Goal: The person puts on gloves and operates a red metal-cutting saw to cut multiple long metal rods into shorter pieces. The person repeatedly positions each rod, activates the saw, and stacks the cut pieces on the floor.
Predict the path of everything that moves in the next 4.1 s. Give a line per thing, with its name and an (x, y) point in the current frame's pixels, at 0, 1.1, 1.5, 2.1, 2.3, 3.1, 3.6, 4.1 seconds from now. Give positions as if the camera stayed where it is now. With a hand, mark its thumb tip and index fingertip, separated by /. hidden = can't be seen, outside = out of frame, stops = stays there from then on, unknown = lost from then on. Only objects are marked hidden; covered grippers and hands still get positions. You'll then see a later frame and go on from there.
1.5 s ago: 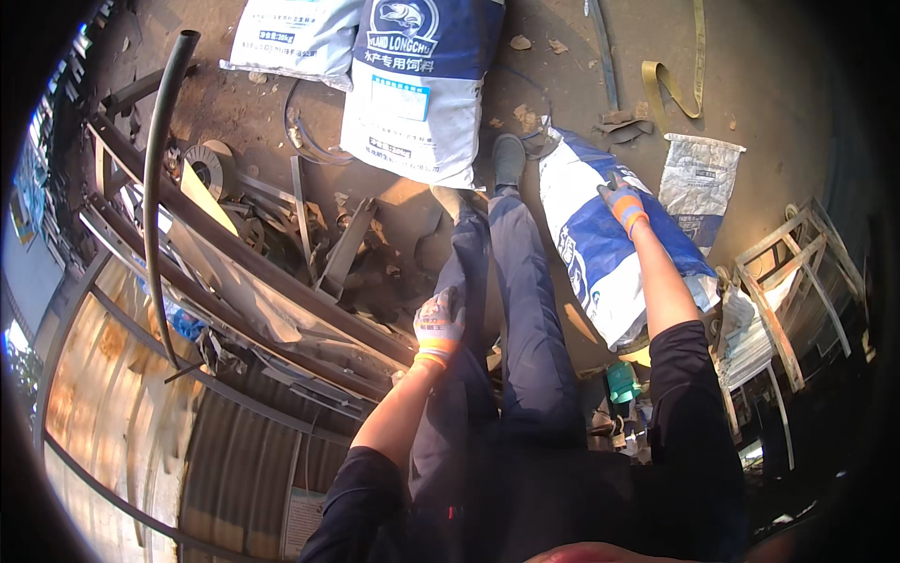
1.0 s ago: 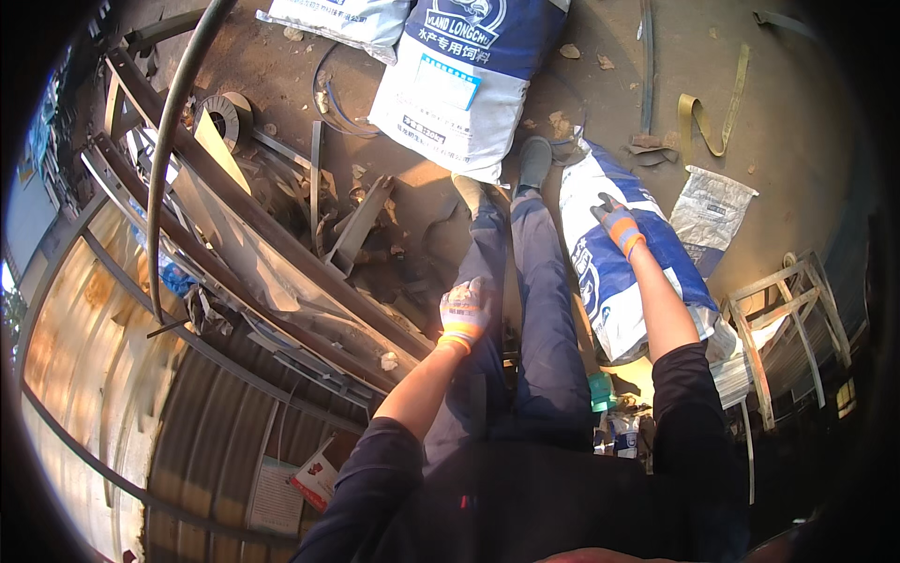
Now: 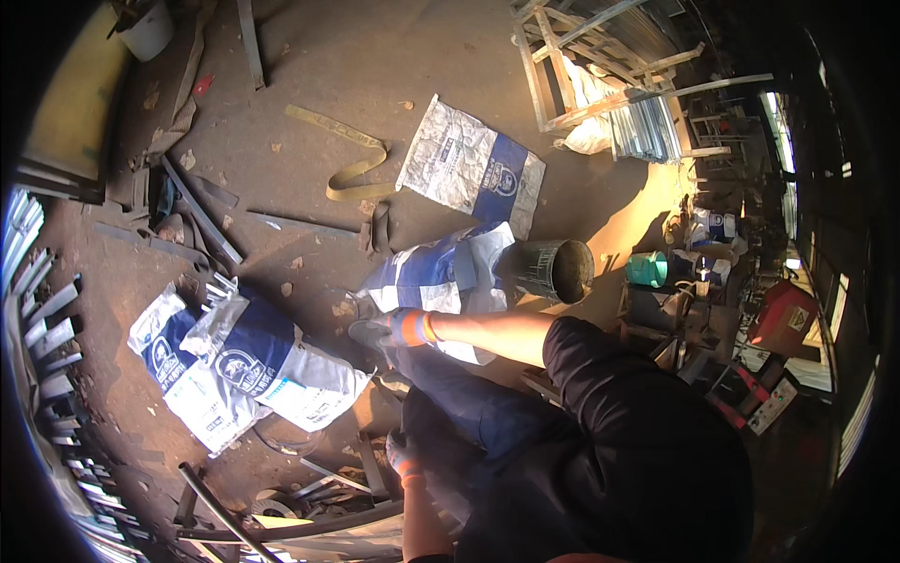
single square steel tube: hidden (610, 131) (613, 129) (638, 358) (547, 506) (522, 529) (526, 509) (527, 511)
grey webbing strap: hidden hidden hidden (601, 490) (601, 490) (605, 496) (570, 499) (562, 516)
left hand: (409, 434)/(399, 430) (480, 389)/(476, 390) (518, 445)/(511, 446) (562, 450)/(554, 451) (562, 468)/(552, 472) (602, 465)/(603, 475) (580, 483)/(579, 490) (585, 501)/(581, 504)
right hand: (381, 345)/(371, 324) (599, 176)/(607, 175) (599, 148)/(594, 146) (630, 361)/(615, 360) (540, 524)/(522, 521) (506, 534)/(510, 529) (510, 520)/(520, 518) (514, 525)/(523, 520)

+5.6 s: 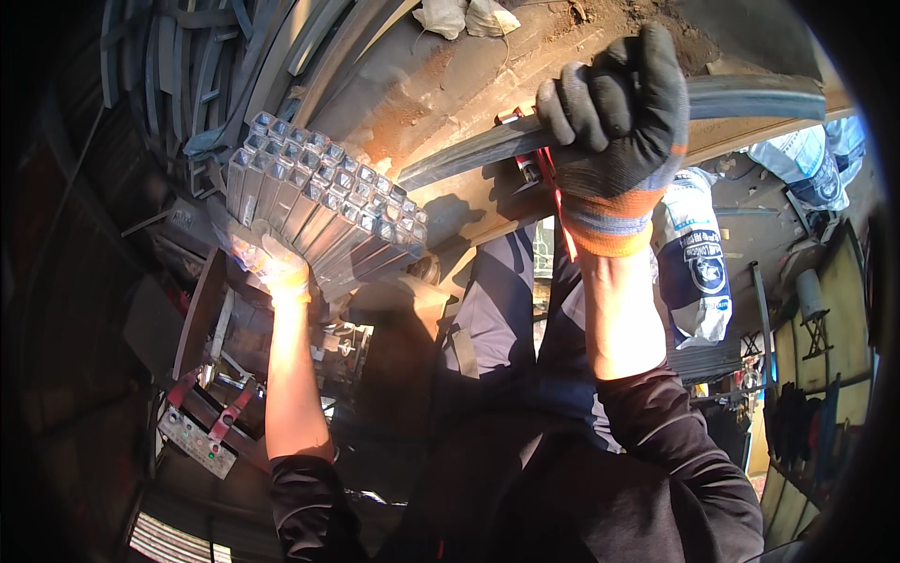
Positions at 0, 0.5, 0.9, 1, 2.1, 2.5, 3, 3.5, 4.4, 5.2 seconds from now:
single square steel tube: (612, 113) (572, 95) (544, 123) (515, 136) (464, 27) (440, 13) outside (315, 3) outside outside
bundle of square steel tubes: (321, 208) (331, 212) (333, 211) (333, 209) (336, 207) (343, 208) (355, 209) (360, 210) (353, 207) (350, 204)
left hand: (273, 234)/(243, 225) (280, 245)/(259, 242) (280, 245)/(259, 241) (283, 246)/(263, 241) (285, 242)/(260, 232) (286, 244)/(270, 241) (317, 243)/(264, 235) (326, 246)/(259, 234) (307, 244)/(260, 232) (279, 232)/(253, 212)
right hand: (663, 57)/(610, 70) (643, 29)/(588, 45) (543, 72)/(506, 102) (513, 83)/(485, 109) outside outside outside outside outside outside

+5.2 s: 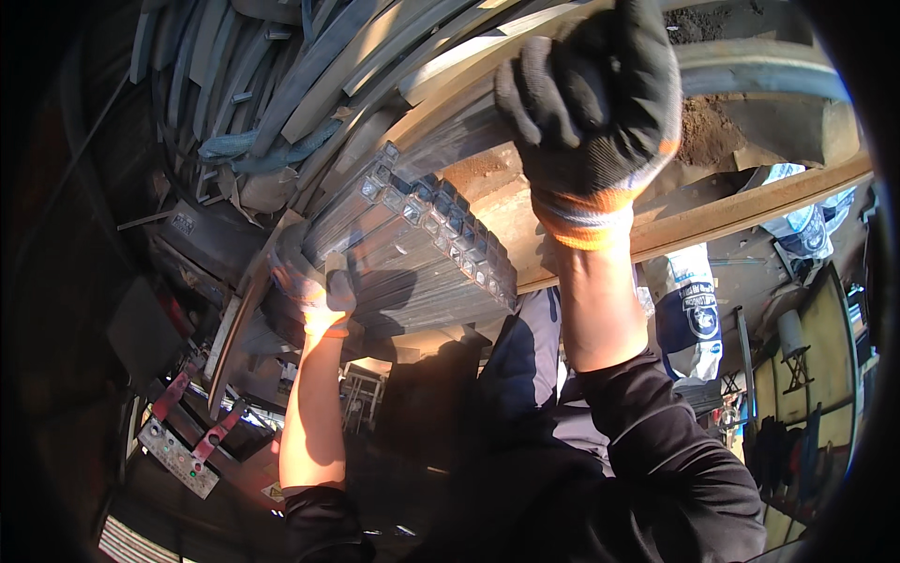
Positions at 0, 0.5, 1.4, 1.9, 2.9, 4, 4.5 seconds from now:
single square steel tube: (598, 84) (595, 132) (607, 140) (637, 154) (666, 177) (674, 220) (682, 230)
bundle of square steel tubes: (411, 245) (406, 247) (403, 250) (395, 247) (395, 246) (384, 244) (381, 243)
left hand: (334, 264)/(307, 239) (337, 265)/(315, 243) (319, 258)/(293, 231) (325, 257)/(293, 230) (322, 252)/(298, 226) (313, 262)/(292, 238) (310, 261)/(283, 236)
right hand: (644, 40)/(589, 69) (666, 80)/(618, 115) (665, 80)/(661, 108) (680, 109)/(644, 95) (680, 112)/(638, 72) (644, 203)/(625, 213) (679, 195)/(654, 232)

